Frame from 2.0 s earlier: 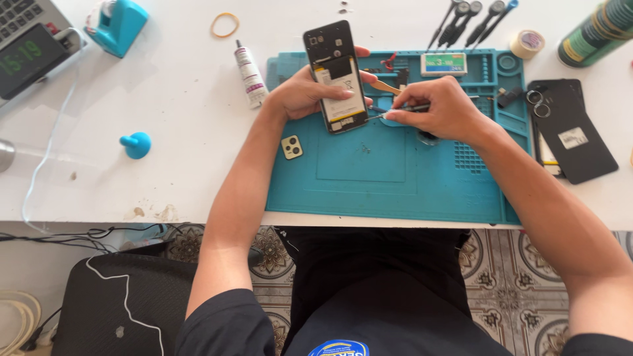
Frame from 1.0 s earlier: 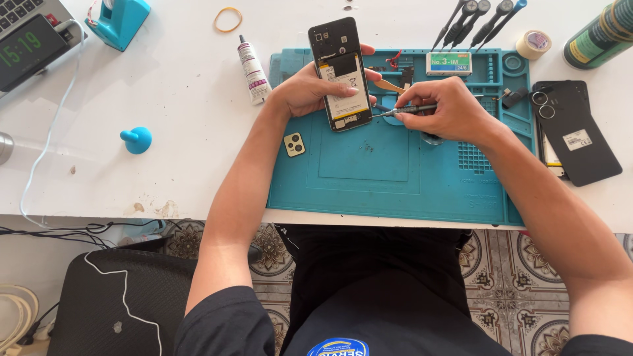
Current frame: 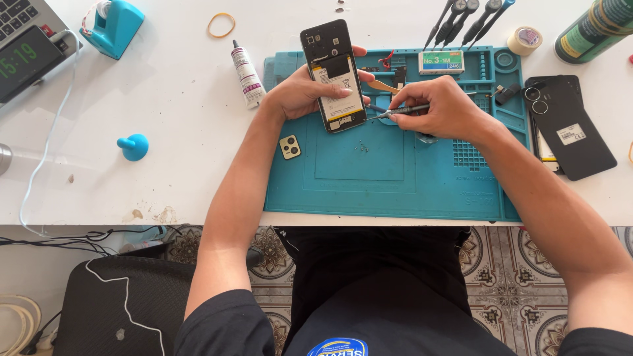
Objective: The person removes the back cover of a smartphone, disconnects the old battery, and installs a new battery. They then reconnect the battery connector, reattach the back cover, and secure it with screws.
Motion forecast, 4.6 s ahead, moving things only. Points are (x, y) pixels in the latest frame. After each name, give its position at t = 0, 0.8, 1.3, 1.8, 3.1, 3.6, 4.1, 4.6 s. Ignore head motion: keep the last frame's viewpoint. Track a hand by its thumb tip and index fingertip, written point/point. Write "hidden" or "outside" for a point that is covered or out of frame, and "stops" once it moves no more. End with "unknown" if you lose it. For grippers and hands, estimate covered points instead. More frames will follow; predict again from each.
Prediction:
gray precision screwdriver: (404, 111) (402, 128) (403, 127) (403, 120) (402, 126) stops
right hand: (394, 120)/(392, 111) (392, 128)/(369, 123) (393, 129)/(369, 121) (393, 123)/(383, 118) (396, 128)/(369, 123) stops

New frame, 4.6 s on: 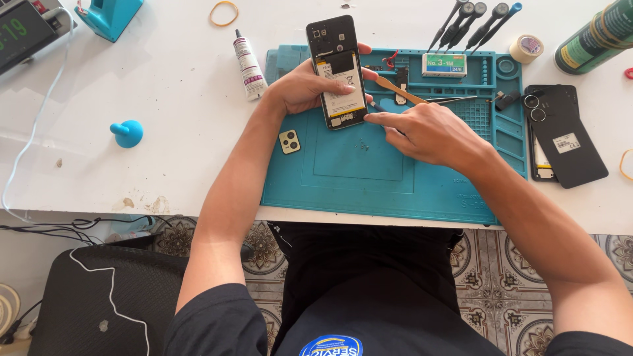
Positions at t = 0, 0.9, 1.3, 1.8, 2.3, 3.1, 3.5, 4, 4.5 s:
left hand: (351, 92)/(367, 48) (351, 91)/(366, 47) (351, 91)/(366, 48) (351, 91)/(367, 48) (345, 99)/(365, 57) (335, 101)/(360, 55) stops
right hand: (392, 130)/(369, 120) (392, 133)/(390, 123) (392, 130)/(390, 121) (388, 131)/(386, 118) (391, 133)/(383, 114) (379, 135)/(389, 111) (381, 130)/(388, 115) (376, 132)/(384, 124) (376, 130)/(390, 123)

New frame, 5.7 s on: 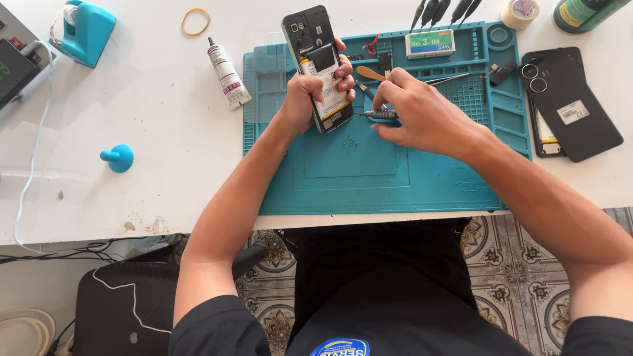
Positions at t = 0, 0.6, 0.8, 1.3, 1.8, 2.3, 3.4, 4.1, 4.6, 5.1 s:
opened black smartphone with exposed battery: (318, 69) (317, 70) (312, 68) (310, 68) (306, 70) (308, 68) (319, 60) (321, 60) (329, 68) (330, 71)
gray precision screwdriver: (388, 115) (389, 114) (384, 108) (389, 95) (390, 107) (371, 93) (356, 124) (393, 78) (387, 88) (382, 92)
left hand: (318, 95)/(342, 45) (318, 95)/(342, 46) (314, 92)/(335, 40) (312, 90)/(332, 41) (307, 93)/(329, 43) (309, 92)/(330, 43) (324, 85)/(343, 37) (315, 89)/(348, 31) (328, 90)/(351, 39) (330, 92)/(356, 43)
right hand: (377, 129)/(381, 108) (377, 125)/(371, 97) (378, 120)/(379, 98) (392, 103)/(386, 85) (394, 114)/(378, 89) (370, 109)/(370, 72) (360, 136)/(363, 108) (388, 89)/(422, 61) (387, 96)/(415, 59) (381, 98)/(407, 64)

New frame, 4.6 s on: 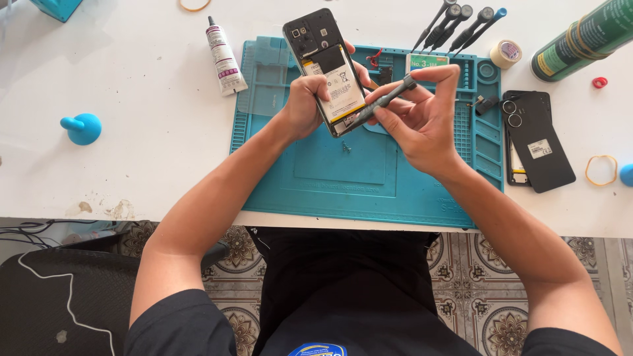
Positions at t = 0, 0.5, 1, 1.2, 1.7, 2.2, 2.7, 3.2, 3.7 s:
opened black smartphone with exposed battery: (326, 72) (328, 76) (327, 76) (328, 76) (325, 72) (324, 72) (322, 72) (314, 69) (322, 64)
gray precision screwdriver: (383, 101) (376, 104) (375, 104) (375, 106) (359, 130) (356, 124) (360, 124) (401, 77) (393, 90)
left hand: (323, 93)/(352, 48) (325, 96)/(356, 53) (326, 97)/(355, 54) (326, 95)/(354, 53) (323, 95)/(346, 51) (326, 95)/(347, 50) (323, 89)/(340, 48) (337, 59)/(317, 50) (355, 58)/(320, 57)
right hand: (381, 108)/(412, 79) (374, 110)/(404, 82) (374, 111)/(403, 81) (373, 114)/(404, 84) (356, 142)/(380, 120) (360, 139)/(368, 122) (356, 136)/(378, 120) (407, 79)/(439, 65) (408, 83)/(422, 69)

